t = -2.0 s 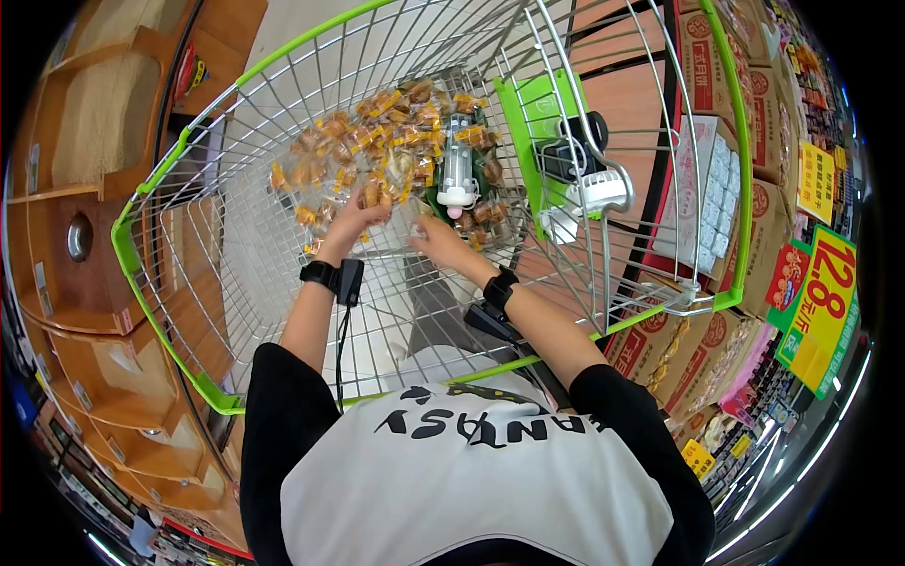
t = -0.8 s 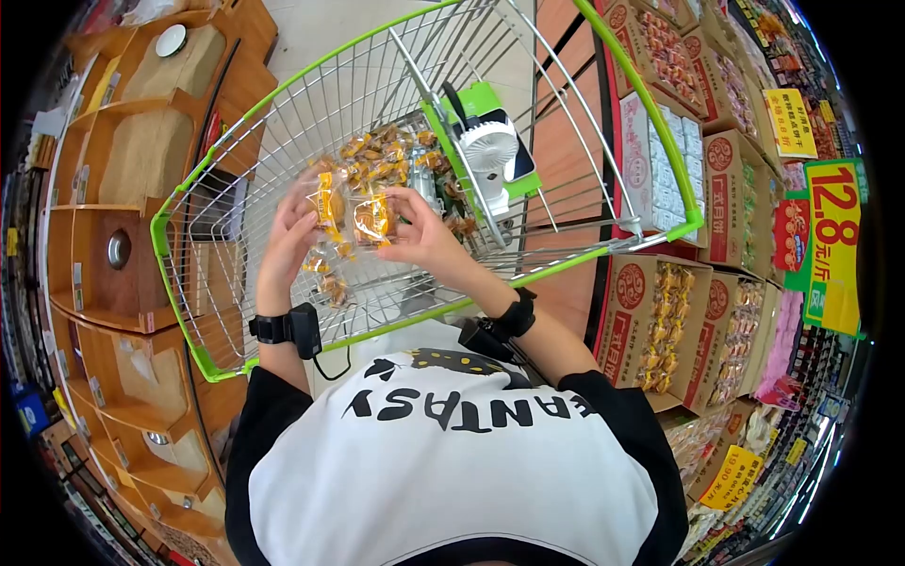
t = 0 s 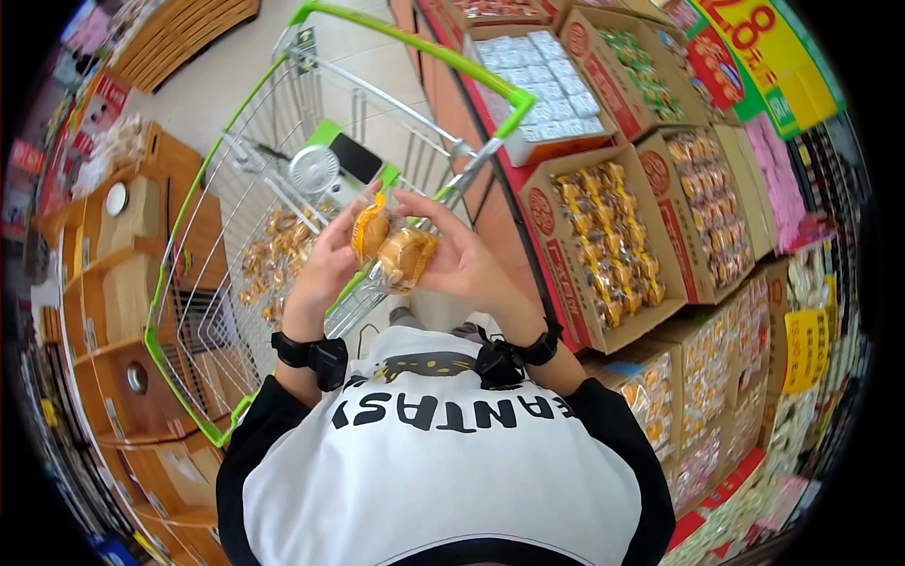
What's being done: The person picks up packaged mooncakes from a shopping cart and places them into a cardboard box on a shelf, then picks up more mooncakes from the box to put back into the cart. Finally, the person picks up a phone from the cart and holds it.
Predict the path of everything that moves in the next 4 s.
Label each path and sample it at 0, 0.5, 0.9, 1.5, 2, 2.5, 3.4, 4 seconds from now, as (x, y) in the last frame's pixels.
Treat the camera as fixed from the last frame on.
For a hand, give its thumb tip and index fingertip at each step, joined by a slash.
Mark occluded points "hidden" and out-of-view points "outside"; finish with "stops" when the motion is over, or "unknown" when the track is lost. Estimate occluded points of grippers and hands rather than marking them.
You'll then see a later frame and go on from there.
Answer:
yellow-wrapped mooncake: (372, 229) (522, 236) (586, 241) (617, 183) (600, 178) stops
yellow-wrapped mooncake: (406, 258) (560, 259) (628, 266) (648, 234) (613, 214) (607, 208) stops
left hand: (356, 245)/(376, 184) (538, 253)/(536, 219) (611, 257)/(601, 237) (614, 192)/(631, 175) (600, 177)/(616, 175) (597, 182)/(613, 178) (579, 197)/(607, 187) (584, 202)/(607, 187)
right hand: (414, 280)/(400, 191) (567, 284)/(591, 227) (629, 286)/(669, 240) (646, 233)/(663, 230) (610, 215)/(626, 208) stops

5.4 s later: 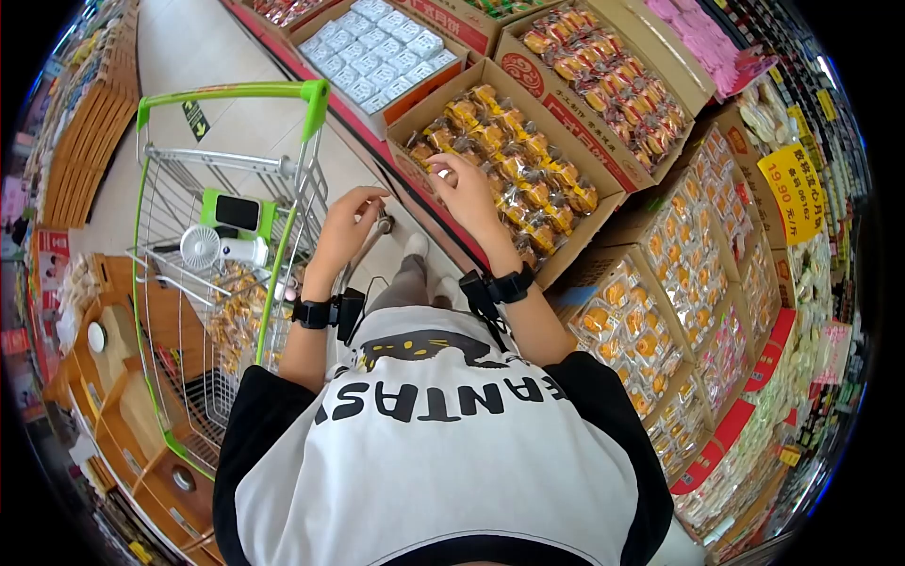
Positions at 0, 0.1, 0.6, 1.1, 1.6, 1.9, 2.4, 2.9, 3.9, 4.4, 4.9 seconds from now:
yellow-wrapped mooncake: hidden hidden hidden hidden hidden hidden hidden (249, 363) (235, 348) (175, 359) (154, 360)
yellow-wrapped mooncake: hidden hidden hidden hidden hidden hidden hidden hidden (239, 338) (185, 343) (177, 371)
left hand: (378, 200)/(386, 190) (364, 208)/(373, 198) (251, 256)/(251, 239) (160, 359)/(156, 347) (157, 375)/(155, 367) (177, 367)/(176, 360) (224, 363)/(212, 361) (236, 357)/(221, 358) (239, 352)/(227, 351) (186, 359)/(167, 346) (164, 368)/(138, 344)
right hand: (435, 176)/(433, 162) (420, 184)/(417, 171) (328, 224)/(318, 212) (200, 348)/(197, 343) (180, 357)/(177, 354) (197, 344)/(197, 340) (225, 330)/(222, 323) (249, 343)/(245, 337) (238, 344)/(240, 338) (183, 354)/(181, 334) (179, 378)/(157, 340)

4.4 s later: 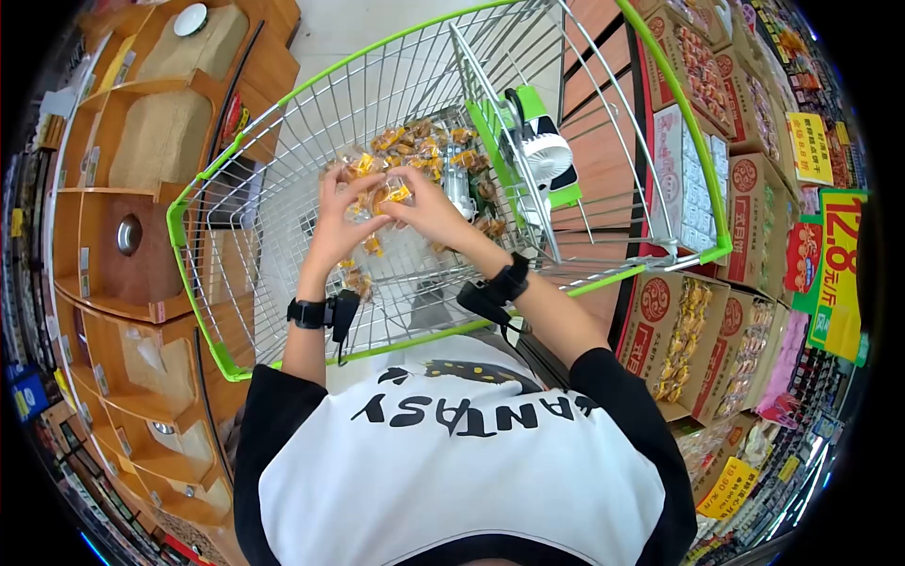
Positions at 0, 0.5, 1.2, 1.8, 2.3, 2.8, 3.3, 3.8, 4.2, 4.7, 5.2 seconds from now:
yellow-wrapped mooncake: (362, 195) (493, 264) (676, 335) (704, 392) (723, 392) (699, 363) (686, 354) (681, 352) (690, 355) (685, 352) (681, 349)
yellow-wrapped mooncake: (396, 195) (523, 329) (697, 401) (696, 430) (708, 427) (696, 409) (684, 384) (681, 378) stops
left hand: (381, 215)/(376, 174) (490, 287)/(486, 208) (666, 346)/(688, 303) (695, 398)/(715, 381) (718, 399)/(728, 386) (693, 364)/(710, 361) (683, 351)/(692, 360) (680, 346)/(690, 355) (679, 355)/(688, 363) (674, 351)/(684, 357) (668, 348)/(680, 354)
right hand: (386, 206)/(393, 175) (510, 328)/(511, 240) (666, 393)/(695, 364) (673, 420)/(695, 412) (686, 418)/(707, 407) (680, 403)/(696, 405) (670, 386)/(683, 383) (669, 378)/(681, 376) stops

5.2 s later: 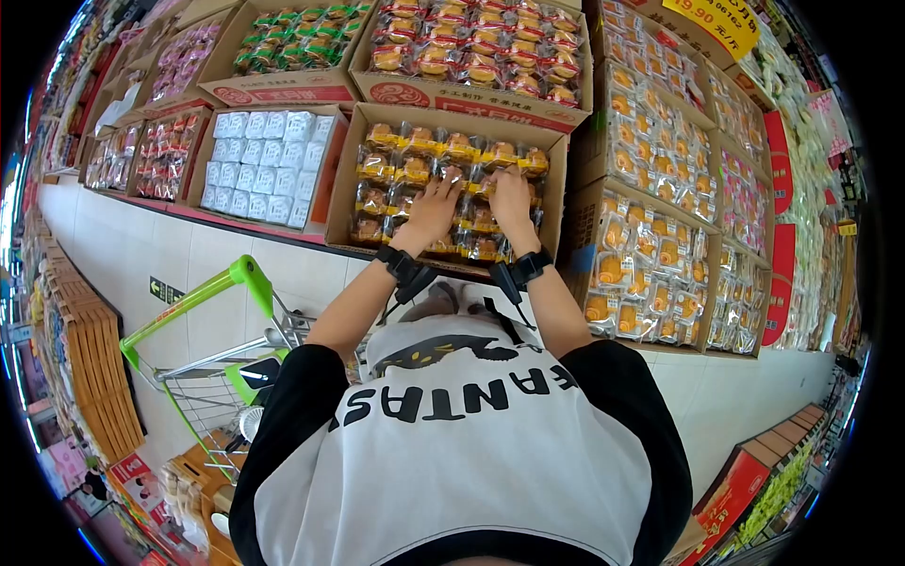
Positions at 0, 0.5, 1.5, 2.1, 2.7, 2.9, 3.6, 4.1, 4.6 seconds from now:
yellow-wrapped mooncake: (452, 175) (453, 178) (445, 193) stops
yellow-wrapped mooncake: (489, 183) (490, 185) (483, 213) (481, 208) (486, 185) stops
left hand: (447, 206)/(459, 177) (447, 216)/(455, 192) (391, 319)/(395, 299) unknown
right hand: (499, 188)/(493, 176) (496, 201)/(491, 176) (479, 217)/(480, 195) (475, 211)/(480, 185) (327, 379)/(314, 367) (308, 462)/(296, 455) (290, 514)/(290, 506) (329, 443)/(326, 434) (354, 431)/(349, 429)

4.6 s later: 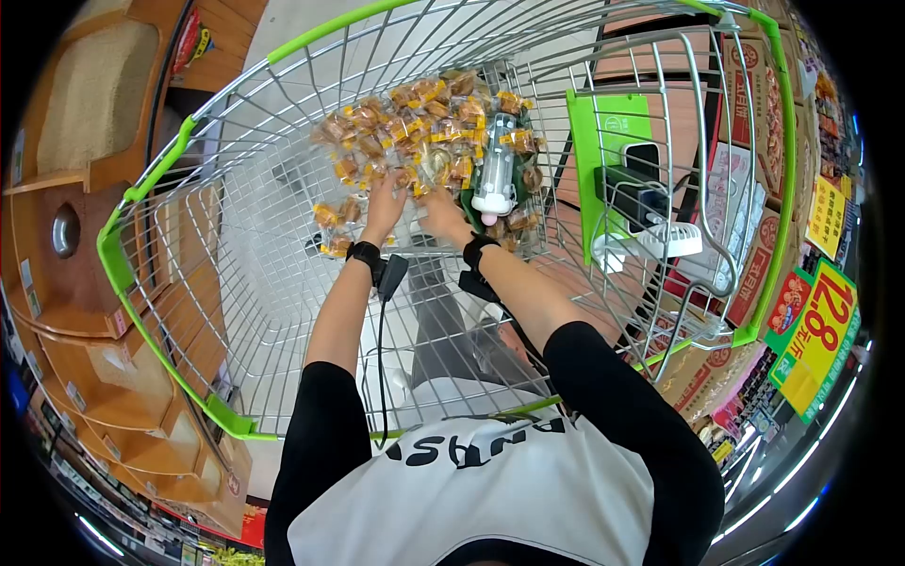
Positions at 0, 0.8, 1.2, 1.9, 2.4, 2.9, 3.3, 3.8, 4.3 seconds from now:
yellow-wrapped mooncake: (396, 181) (409, 192) (397, 188) (497, 359) (674, 411) (719, 419) (716, 407) (694, 371) (704, 358)
yellow-wrapped mooncake: hidden (429, 201) (429, 210) (458, 387) (616, 446) (683, 438) (693, 442) (668, 425) (662, 412)
left hand: (404, 187)/(402, 168) (414, 196)/(414, 184) (404, 197)/(406, 184) (501, 406)/(475, 397) (665, 451)/(659, 443) (713, 441)/(734, 413) (714, 423)/(723, 405) (690, 379)/(701, 377) (700, 362)/(710, 366)
right hand: (424, 218)/(419, 201) (425, 219)/(424, 214) (435, 214)/(440, 203) (483, 423)/(481, 359) (650, 458)/(659, 414) (676, 460)/(698, 436) (683, 437)/(699, 433) (654, 416)/(665, 418) (650, 406)/(659, 405)

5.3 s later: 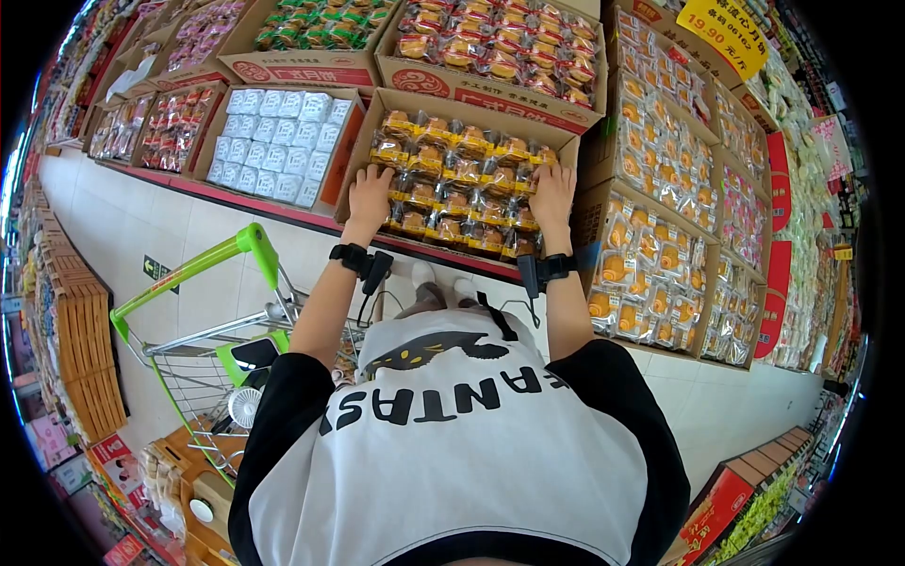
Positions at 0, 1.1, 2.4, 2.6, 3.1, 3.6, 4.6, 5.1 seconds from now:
left hand: (379, 192)/(390, 168) (353, 225)/(350, 202) (274, 340)/(278, 344) (279, 345)/(281, 347) (317, 360)/(309, 358) (358, 452)/(337, 442) (364, 450)/(361, 456) (365, 450)/(359, 442)
right hand: (541, 185)/(539, 175) (524, 168)/(524, 161) (437, 147)/(431, 138) (434, 151)/(427, 142) (406, 172)/(399, 163) (459, 563)/outside unknown

